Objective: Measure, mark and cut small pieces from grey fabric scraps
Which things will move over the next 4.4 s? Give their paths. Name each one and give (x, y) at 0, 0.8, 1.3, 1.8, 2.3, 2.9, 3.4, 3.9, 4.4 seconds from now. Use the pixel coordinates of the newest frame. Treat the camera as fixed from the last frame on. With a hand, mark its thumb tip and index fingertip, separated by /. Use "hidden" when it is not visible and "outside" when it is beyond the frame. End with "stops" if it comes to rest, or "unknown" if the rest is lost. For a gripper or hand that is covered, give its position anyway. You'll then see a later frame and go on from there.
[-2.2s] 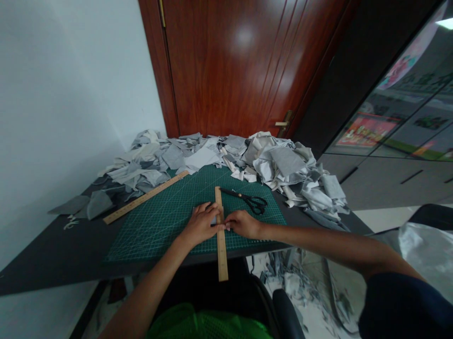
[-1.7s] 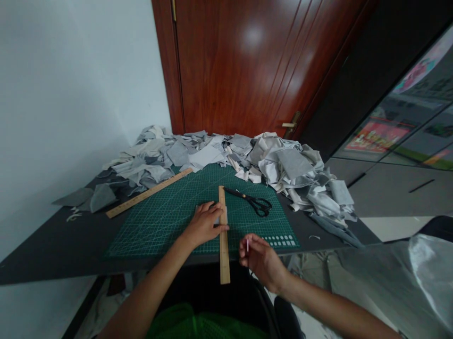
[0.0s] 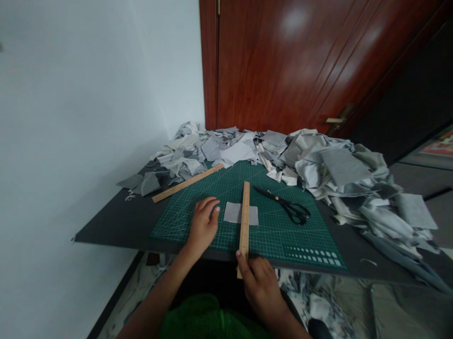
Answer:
short wooden ruler: (245, 224) (236, 222) stops
left hand: (218, 208)/(222, 203) (231, 221)/(240, 210) (232, 223)/(240, 213) (232, 222)/(240, 214) (233, 222)/(240, 214) (230, 223)/(239, 215) (232, 221)/(240, 214) (219, 205)/(230, 204) (225, 217)/(237, 218)
right hand: (250, 270)/(238, 252) (240, 228)/(237, 222) (239, 223)/(240, 215) (253, 234)/(249, 222) (253, 236)/(250, 223) (242, 223)/(237, 212) (243, 219)/(235, 215) (246, 215)/(246, 225) (246, 213)/(240, 220)

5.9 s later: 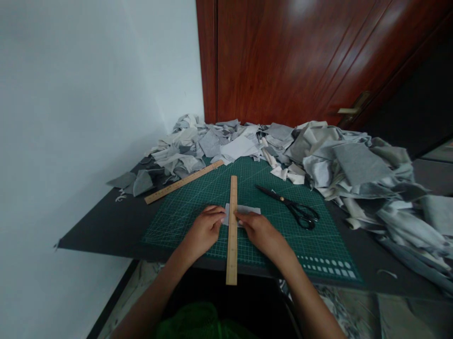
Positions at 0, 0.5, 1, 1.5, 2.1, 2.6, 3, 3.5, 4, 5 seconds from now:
thin pink marking pen: hidden hidden hidden (232, 226) (211, 214) (215, 214) (212, 214) (208, 207) (207, 213) (225, 224)
left hand: (222, 218)/(231, 223) (223, 217)/(225, 204) (226, 222)/(224, 204) (232, 231)/(237, 233) (215, 210)/(220, 208) (217, 210)/(224, 210) (213, 207)/(218, 208) (208, 205)/(213, 209) (217, 208)/(214, 216) (230, 224)/(233, 218)
right hand: (241, 223)/(231, 215) (234, 228)/(232, 213) (246, 212)/(248, 194) (248, 218)/(229, 206) (236, 220)/(230, 212) stops

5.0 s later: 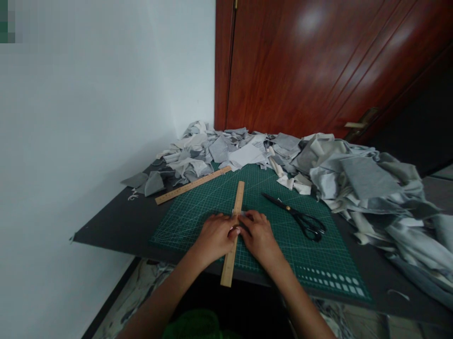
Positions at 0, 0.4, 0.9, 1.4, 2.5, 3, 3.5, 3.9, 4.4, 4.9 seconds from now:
thin pink marking pen: (232, 229) (232, 228) (228, 232) (228, 231) (227, 230) (226, 228) (220, 227) (221, 228) hidden hidden
left hand: (236, 229)/(240, 223) (236, 230)/(236, 225) (235, 233)/(238, 218) (234, 235)/(239, 218) (235, 236)/(238, 221) (236, 237)/(241, 220) (227, 226)/(233, 227) (226, 227)/(232, 226) (221, 226)/(231, 224) (224, 224)/(230, 225)
right hand: (241, 227)/(236, 218) (264, 218)/(255, 214) (267, 227)/(261, 223) (266, 232)/(258, 220) (257, 225)/(249, 220) (245, 232)/(238, 225) (245, 232)/(237, 224) (245, 231)/(237, 223) (244, 232)/(236, 224) (242, 235)/(235, 227)

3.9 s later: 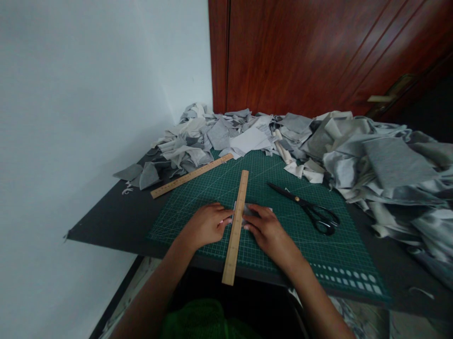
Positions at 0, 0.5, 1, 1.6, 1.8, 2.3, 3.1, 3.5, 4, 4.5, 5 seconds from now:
right hand: (248, 225)/(240, 217) (247, 226)/(238, 218) (245, 231)/(237, 222) (244, 258)/(234, 243) (243, 257)/(233, 241) (246, 229)/(238, 219) (246, 233)/(238, 219) (244, 232)/(237, 217) stops

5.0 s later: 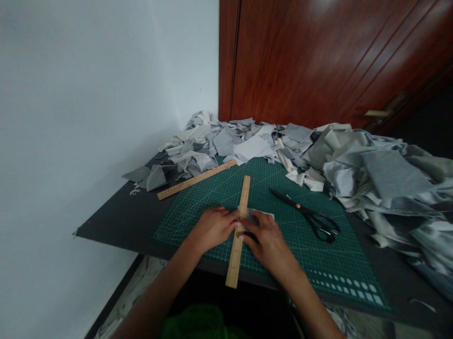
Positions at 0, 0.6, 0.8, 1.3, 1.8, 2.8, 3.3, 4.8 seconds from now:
thin pink marking pen: hidden hidden hidden hidden hidden hidden (231, 208) (236, 217)
left hand: (237, 224)/(240, 215) (237, 222)/(239, 216) (237, 222)/(240, 215) (237, 221)/(239, 216) (235, 221)/(239, 217) (231, 216)/(235, 209) (234, 203)/(233, 212) (236, 212)/(236, 220)
right hand: (245, 235)/(239, 221) (244, 235)/(238, 221) (245, 235)/(238, 220) (245, 235)/(238, 221) (244, 235)/(237, 224) (237, 230)/(237, 226) (237, 229)/(238, 227) (241, 233)/(237, 226)

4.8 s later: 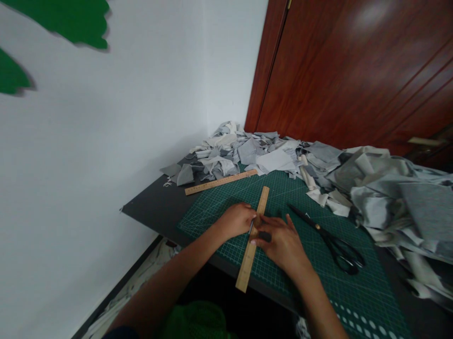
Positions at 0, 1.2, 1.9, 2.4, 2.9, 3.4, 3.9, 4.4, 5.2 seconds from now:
left hand: (252, 218)/(252, 226) (252, 218)/(253, 225) (249, 212)/(251, 221) (251, 216)/(251, 226) (251, 218)/(252, 227) (251, 217)/(251, 226) (251, 210)/(254, 214) (254, 209)/(256, 217) (255, 212)/(257, 219)
right hand: (255, 240)/(253, 232) (256, 240)/(254, 232) (254, 236)/(255, 233) (255, 236)/(255, 223) (254, 236)/(254, 220) stops

